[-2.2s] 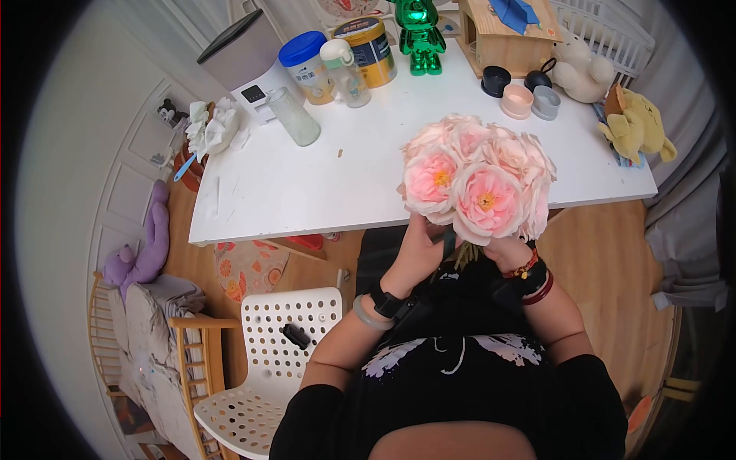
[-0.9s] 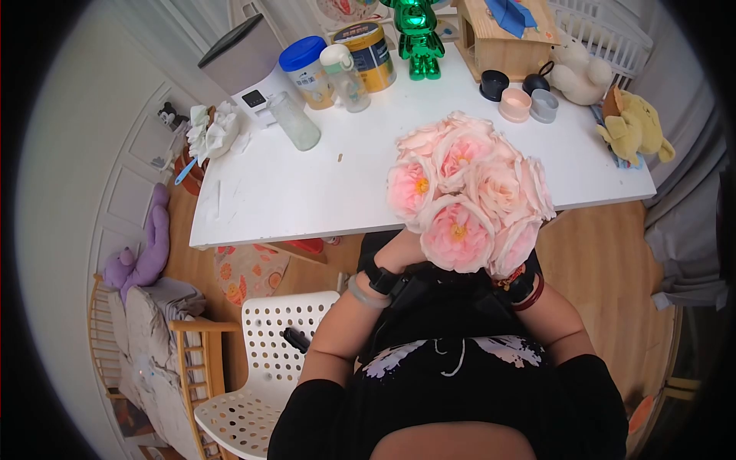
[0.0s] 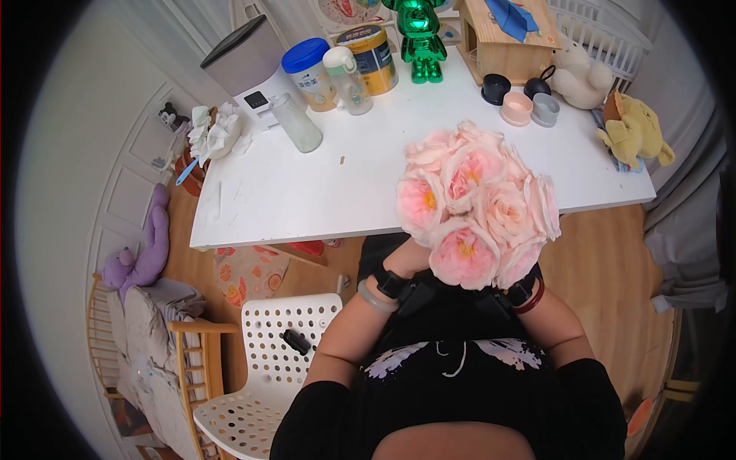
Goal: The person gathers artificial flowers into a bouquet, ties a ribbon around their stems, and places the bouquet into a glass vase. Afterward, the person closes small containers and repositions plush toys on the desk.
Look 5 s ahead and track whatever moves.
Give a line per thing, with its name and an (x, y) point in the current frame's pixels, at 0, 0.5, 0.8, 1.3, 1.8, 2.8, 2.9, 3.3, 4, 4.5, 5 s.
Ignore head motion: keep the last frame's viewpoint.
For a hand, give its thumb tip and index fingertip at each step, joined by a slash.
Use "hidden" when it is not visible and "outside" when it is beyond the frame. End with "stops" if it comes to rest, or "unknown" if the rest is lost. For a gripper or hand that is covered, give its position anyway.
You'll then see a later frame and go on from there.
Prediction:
bouquet of pink artificial flowers: (477, 207) (478, 214) (476, 216) (472, 212) (470, 210) (412, 167) (410, 165) (437, 168) (485, 228) (483, 244) (497, 286)
dark green ribbon: hidden hidden hidden hidden hidden (471, 199) (472, 198) (448, 216) (507, 204) (538, 170) (498, 218)
right hand: (530, 219)/(491, 195) (518, 229)/(476, 200) (505, 231)/(466, 198) (503, 233)/(475, 197) (464, 226)/(450, 188) (479, 210)/(476, 194) (491, 208)/(486, 192) (500, 252)/(496, 242) (537, 136)/(524, 127) (648, 84)/(636, 68) (515, 236)/(489, 219)

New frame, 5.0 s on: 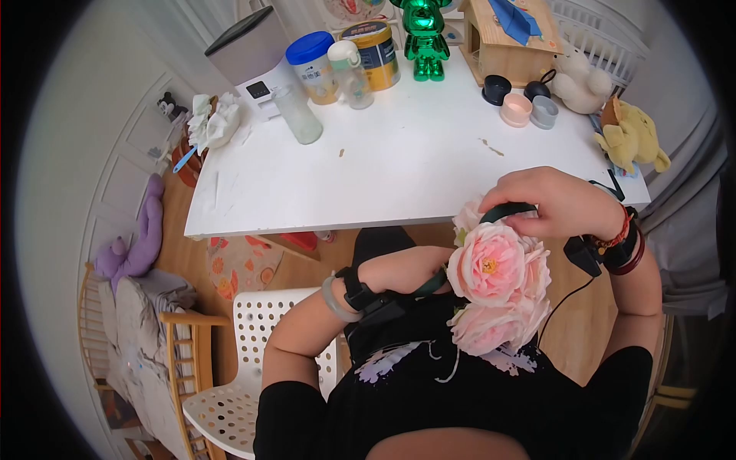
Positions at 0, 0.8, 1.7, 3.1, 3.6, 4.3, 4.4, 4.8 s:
bouquet of pink artificial flowers: (495, 279) (522, 280) (507, 206) (453, 153) (448, 151) (481, 184) (497, 216) (531, 276)
dark green ribbon: (497, 212) (480, 232) hidden (449, 197) (461, 200) (479, 198) (489, 180) (496, 195)
left hand: (455, 288)/(469, 276) (462, 280)/(467, 265) (459, 234)/(472, 201) (451, 192)/(448, 187) (446, 195)/(441, 178) (469, 220)/(452, 208) (475, 236)/(457, 220) (470, 275)/(481, 268)
right hand: (515, 228)/(490, 210) (476, 196)/(490, 195) (490, 249)/(480, 241) (481, 203)/(473, 216) (492, 222)/(495, 234) (513, 194)/(478, 190) (530, 143)/(486, 134) (493, 69)/(479, 75)

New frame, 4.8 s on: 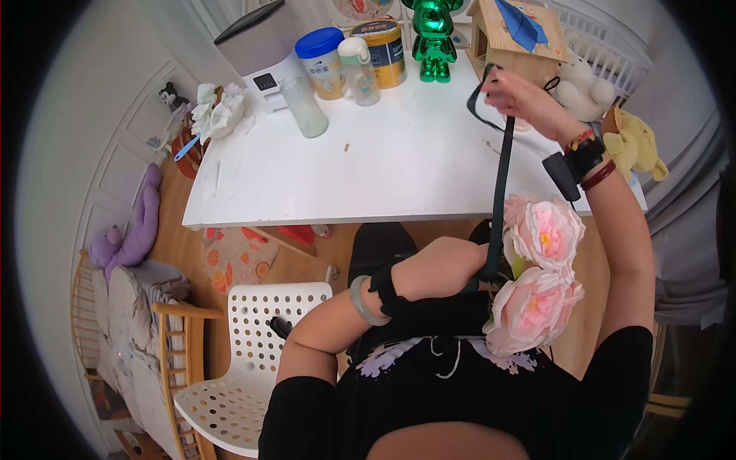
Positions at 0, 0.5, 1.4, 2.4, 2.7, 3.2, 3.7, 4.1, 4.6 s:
bouquet of pink artificial flowers: (531, 274) (538, 248) (482, 151) (464, 145) (472, 148) (479, 161) (521, 271) (527, 256) (511, 196)
dark green ribbon: (500, 193) (476, 153) (439, 226) (434, 200) (440, 199) (473, 205) (502, 175) (465, 178) (435, 252)
left hand: (472, 270)/(483, 264) (486, 266)/(500, 249) (480, 202)/(470, 225) (460, 185)/(454, 184) (468, 191)/(463, 176) (467, 205)/(455, 183) (482, 284)/(482, 255) (491, 281)/(492, 252) (468, 249)/(471, 254)
right hand: (502, 73)/(487, 78) (500, 180)/(480, 156) (490, 195)/(486, 189) (502, 191)/(499, 199) (513, 192)/(507, 199) (506, 224)/(493, 225) (500, 36)/(466, 35) (476, 153)/(459, 154) (446, 107)/(437, 105)

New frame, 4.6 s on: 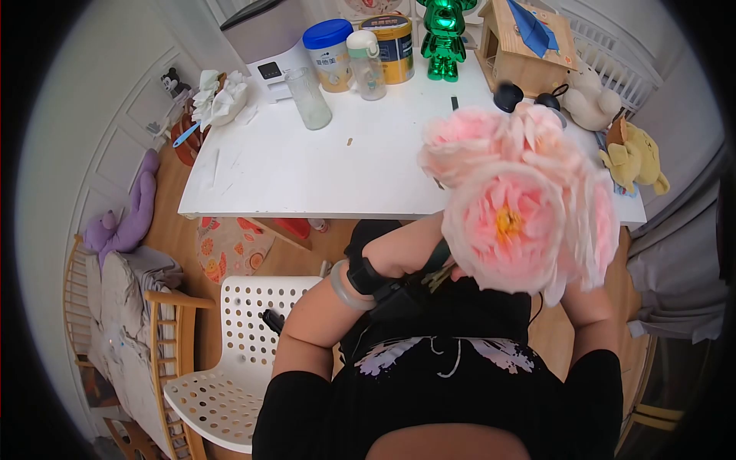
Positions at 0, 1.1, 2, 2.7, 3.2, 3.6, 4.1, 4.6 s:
bouquet of pink artificial flowers: (520, 201) (459, 144) (481, 146) (489, 170) (531, 277) (530, 281) (517, 229) (477, 150)
dark green ribbon: (439, 254) (412, 197) (446, 182) (487, 196) (500, 203) (445, 197) (423, 271) (421, 232)
left hand: (473, 253)/(476, 258) (437, 191)/(438, 175) (464, 188)/(460, 160) (481, 209)/(460, 195) (498, 295)/(492, 271) (486, 295)/(500, 271) (465, 260)/(478, 253) (469, 194)/(467, 227)
right hand: (455, 107)/(446, 104) (515, 206)/(508, 216) (532, 214)/(527, 220) (520, 211)/(492, 191) (515, 70)/(487, 81) (494, 190)/(468, 188) (510, 191)/(486, 183) (471, 206)/(466, 199)

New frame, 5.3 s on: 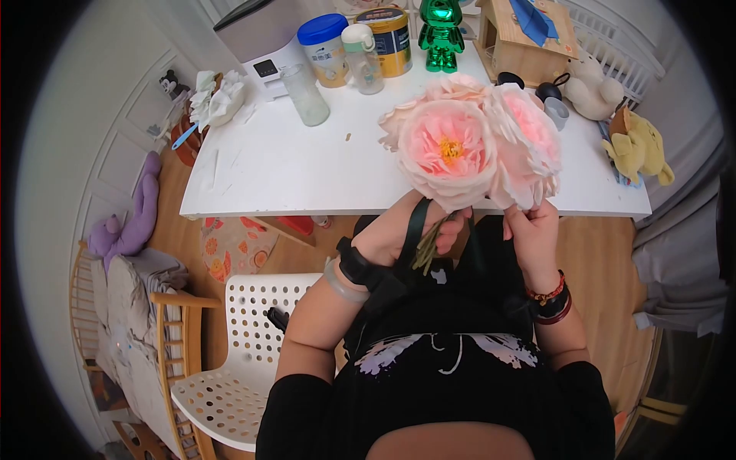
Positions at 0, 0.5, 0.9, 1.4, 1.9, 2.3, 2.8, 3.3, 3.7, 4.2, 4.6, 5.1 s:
bouquet of pink artificial flowers: (471, 147) (477, 145) (476, 142) (477, 141) (494, 172) (537, 255) (533, 258) (473, 150) (447, 132) (450, 138) (467, 145) (478, 143)
dark green ribbon: (415, 228) (428, 207) (441, 189) (446, 178) (469, 204) (516, 181) (473, 199) (409, 240) (405, 216) (400, 222) (405, 226) (422, 217)
left hand: (460, 193)/(463, 213) (456, 188)/(457, 195) (459, 187)/(460, 174) (453, 179)/(447, 160) (467, 212)/(460, 192) (494, 273)/(480, 246) (466, 266)/(482, 242) (458, 216)/(452, 226) (442, 179)/(449, 199) (443, 188)/(452, 207) (449, 197)/(448, 206) (455, 189)/(462, 185)
right hand: (506, 199)/(502, 210) (518, 196)/(512, 197) (514, 198)/(504, 198) (523, 232)/(512, 224) (514, 201)/(492, 193) (549, 61)/(518, 48) (496, 154)/(475, 126) (477, 215)/(453, 179) (462, 199)/(457, 190) (464, 197)/(459, 204) (504, 207)/(495, 210) (518, 197)/(511, 194)

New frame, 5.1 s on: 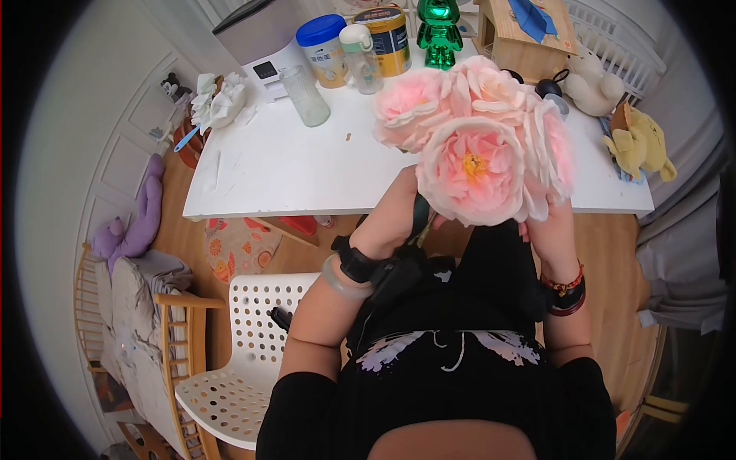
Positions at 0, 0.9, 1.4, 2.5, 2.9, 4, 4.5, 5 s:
bouquet of pink artificial flowers: (475, 140) (476, 139) (459, 135) (462, 151) (455, 152) (542, 272) (526, 241) (488, 223)
dark green ribbon: (420, 215) (442, 193) (442, 198) (452, 215) (463, 206) (487, 176) (469, 186) (472, 181)
left hand: (452, 187)/(459, 183) (452, 179)/(435, 168) (436, 178)/(419, 166) (447, 190)/(450, 202) (445, 194)/(452, 213) (494, 296)/(475, 300) (488, 264)/(471, 240) (462, 253)/(434, 216)
right hand: (517, 194)/(509, 191) (447, 223)/(444, 218) (448, 224)/(450, 212) (483, 197)/(477, 211) (482, 195)/(473, 210) (471, 160)/(445, 137) (457, 141)/(438, 129) (505, 118)/(486, 114)

